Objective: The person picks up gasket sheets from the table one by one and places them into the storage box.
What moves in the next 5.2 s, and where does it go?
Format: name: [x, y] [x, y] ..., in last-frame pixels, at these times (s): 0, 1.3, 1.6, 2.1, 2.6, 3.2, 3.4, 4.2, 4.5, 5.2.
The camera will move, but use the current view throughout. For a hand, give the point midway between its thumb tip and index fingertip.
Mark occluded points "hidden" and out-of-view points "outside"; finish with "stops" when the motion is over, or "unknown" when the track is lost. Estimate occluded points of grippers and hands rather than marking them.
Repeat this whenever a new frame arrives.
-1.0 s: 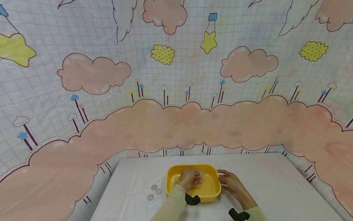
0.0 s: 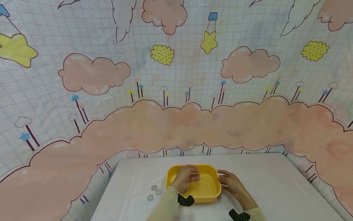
round metal washer gasket: [151, 198] [151, 198] [151, 198] [151, 198] [151, 198] [151, 198] [151, 198] [149, 198] [148, 199] [150, 190]
left hand: [193, 168] [166, 165] [157, 168] [151, 180] [147, 190] [148, 192] [148, 193] [147, 198] [146, 196] [147, 186]

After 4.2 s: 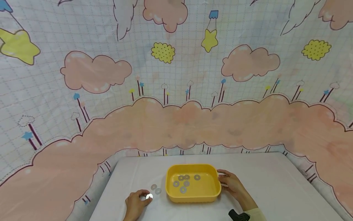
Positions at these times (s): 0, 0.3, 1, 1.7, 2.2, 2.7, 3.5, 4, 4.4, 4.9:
round metal washer gasket: [149, 196] [148, 197] [150, 188] [157, 180] [167, 175] [176, 174] [192, 173] [197, 178] [199, 181] [203, 187]
left hand: [147, 196] [146, 195] [147, 185] [154, 175] [163, 171] [172, 171] [188, 170] [193, 176] [195, 179] [195, 179]

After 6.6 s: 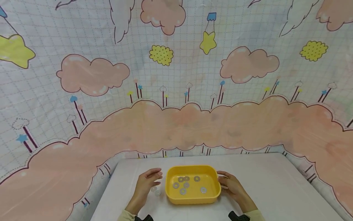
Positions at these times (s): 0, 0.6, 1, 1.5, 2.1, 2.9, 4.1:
left hand: [158, 171] [150, 173] [147, 176] [148, 184] stops

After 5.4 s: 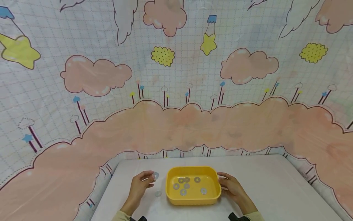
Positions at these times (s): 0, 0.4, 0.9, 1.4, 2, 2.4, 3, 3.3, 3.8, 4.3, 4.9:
round metal washer gasket: [156, 176] [161, 170] [170, 167] [182, 171] [192, 177] [193, 180] [194, 186] [196, 189] stops
left hand: [151, 174] [156, 168] [166, 165] [177, 169] [187, 175] [188, 178] [190, 184] [189, 184] [186, 175] [177, 176] [161, 179]

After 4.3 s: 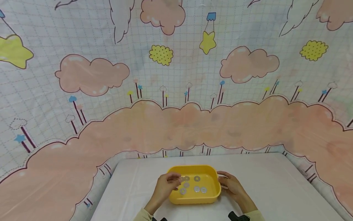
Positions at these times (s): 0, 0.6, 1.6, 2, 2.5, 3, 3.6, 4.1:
left hand: [178, 178] [162, 180] [151, 186] [153, 188] [154, 190] stops

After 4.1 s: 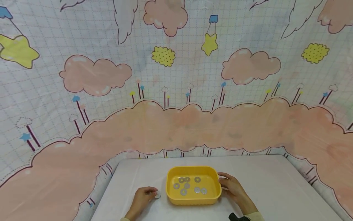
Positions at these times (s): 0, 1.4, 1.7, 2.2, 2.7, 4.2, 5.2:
round metal washer gasket: [157, 195] [166, 178] [172, 176] [182, 174] [193, 174] hidden [210, 181]
left hand: [154, 192] [162, 174] [168, 173] [177, 171] [188, 170] [203, 176] [196, 170]

